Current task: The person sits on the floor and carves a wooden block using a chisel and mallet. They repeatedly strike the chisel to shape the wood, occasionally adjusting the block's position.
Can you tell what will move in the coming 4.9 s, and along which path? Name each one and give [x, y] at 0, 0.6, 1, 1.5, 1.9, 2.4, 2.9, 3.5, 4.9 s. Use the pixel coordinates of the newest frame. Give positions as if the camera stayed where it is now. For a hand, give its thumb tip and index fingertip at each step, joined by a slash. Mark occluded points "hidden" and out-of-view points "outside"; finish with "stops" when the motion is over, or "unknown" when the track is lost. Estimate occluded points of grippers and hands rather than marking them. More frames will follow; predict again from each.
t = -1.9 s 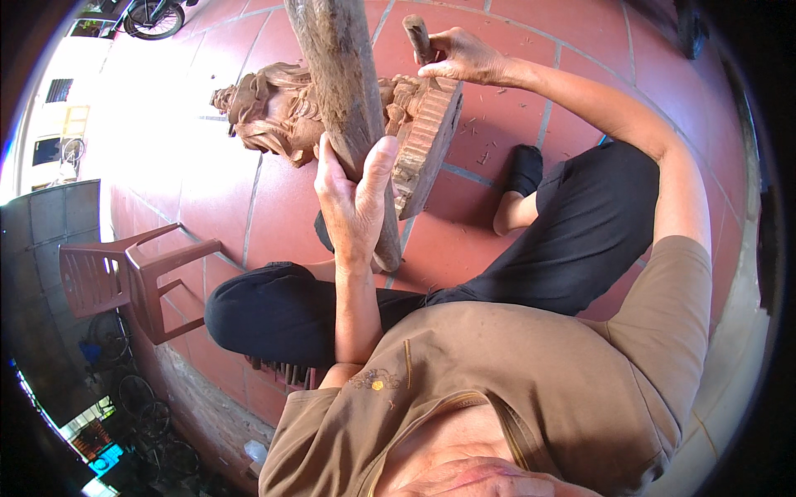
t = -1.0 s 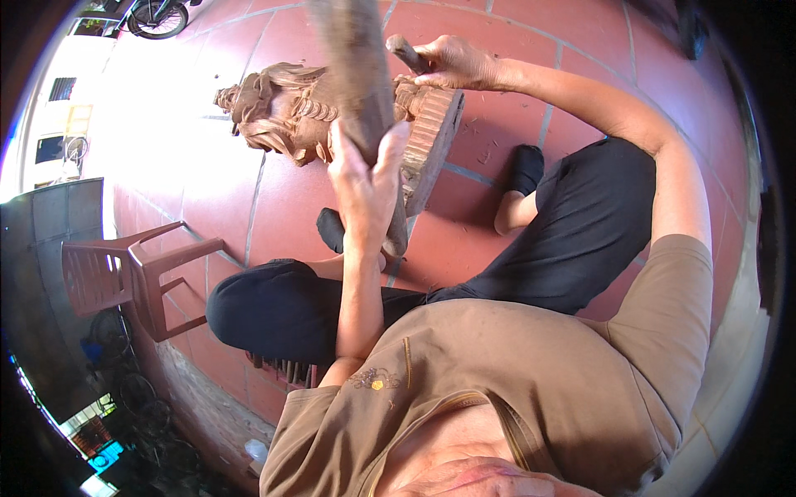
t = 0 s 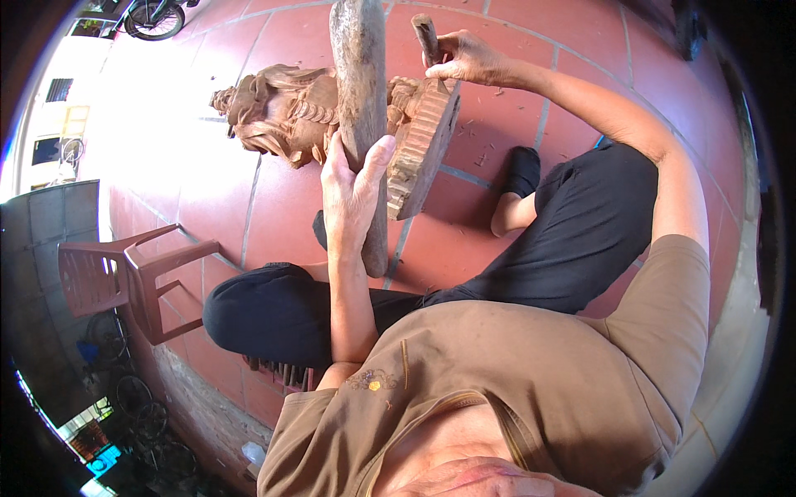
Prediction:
long wooden mallet club: [363, 130] [389, 129] [388, 128] [386, 123] [403, 116] [403, 118] [370, 157] [376, 162] [379, 158]
wooden-handled chisel: [430, 50] [432, 53] [427, 57] [441, 56] [437, 56] [435, 62] [450, 45] [452, 42] [468, 27]
left hand: [388, 139]/[370, 136] [417, 144]/[386, 137] [411, 142]/[388, 141] [413, 143]/[387, 134] [430, 139]/[398, 127] [421, 133]/[395, 122] [389, 155]/[383, 160] [392, 157]/[389, 163] [393, 156]/[389, 163]
right hand: [429, 75]/[430, 68] [428, 76]/[429, 66] [423, 78]/[425, 69] [437, 78]/[438, 69] [433, 77]/[434, 66] [429, 80]/[431, 70] [440, 64]/[444, 63] [437, 60]/[441, 59] [453, 48]/[458, 46]

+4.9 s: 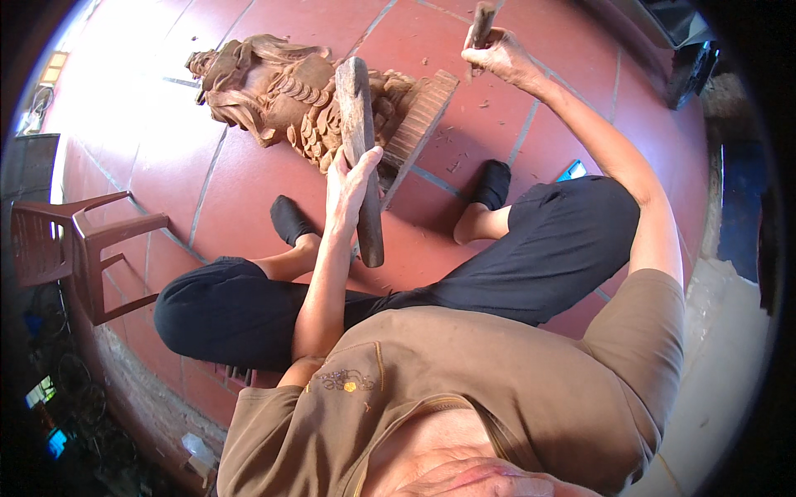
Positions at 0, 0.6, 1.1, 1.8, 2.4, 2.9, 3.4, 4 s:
long wooden mallet club: [361, 149] [357, 151] [358, 150] [366, 150] [373, 144] [381, 136] [362, 153] [308, 151]
wooden-handled chisel: [479, 37] [477, 34] [488, 42] [472, 48] [492, 55] [461, 26] [382, 8] [342, 1]
left hand: [377, 150]/[369, 156] [376, 149]/[368, 156] [376, 149]/[368, 156] [385, 149]/[369, 152] [392, 145]/[373, 140] [399, 143]/[372, 128] [382, 160]/[363, 152] [287, 192]/[278, 164]
right hand: [458, 54]/[463, 54] [458, 45]/[459, 45] [470, 55]/[474, 58] [458, 49]/[461, 51] [478, 69]/[489, 72] [451, 46]/[455, 41] [373, 24]/[373, 19] [335, 10]/[334, 9]

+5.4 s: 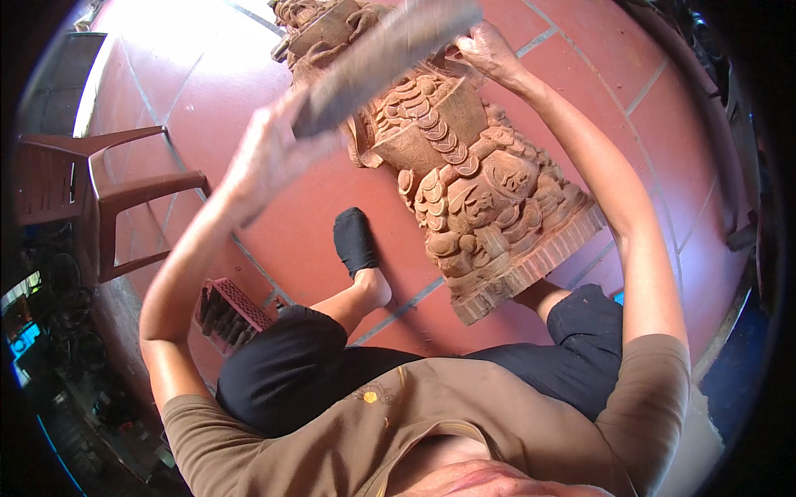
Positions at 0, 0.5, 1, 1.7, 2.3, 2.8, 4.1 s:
long wooden mallet club: [348, 87] [343, 60] [348, 53] [331, 69] [332, 68] [332, 64] [323, 59]
wooden-handled chisel: [455, 40] [456, 26] [454, 22] [484, 30] [445, 22] [438, 19] [430, 17]
left hand: [342, 140]/[332, 95] [396, 40]/[376, 9] [409, 26]/[392, 1] [395, 34]/[376, 23] [418, 19]/outside [418, 7]/outside outside
right hand: [445, 35]/[443, 28] [445, 35]/[444, 31] [447, 32]/[448, 30] [472, 35]/[471, 33] [442, 30]/[443, 29] [428, 30]/[429, 29] [421, 24]/[426, 20]

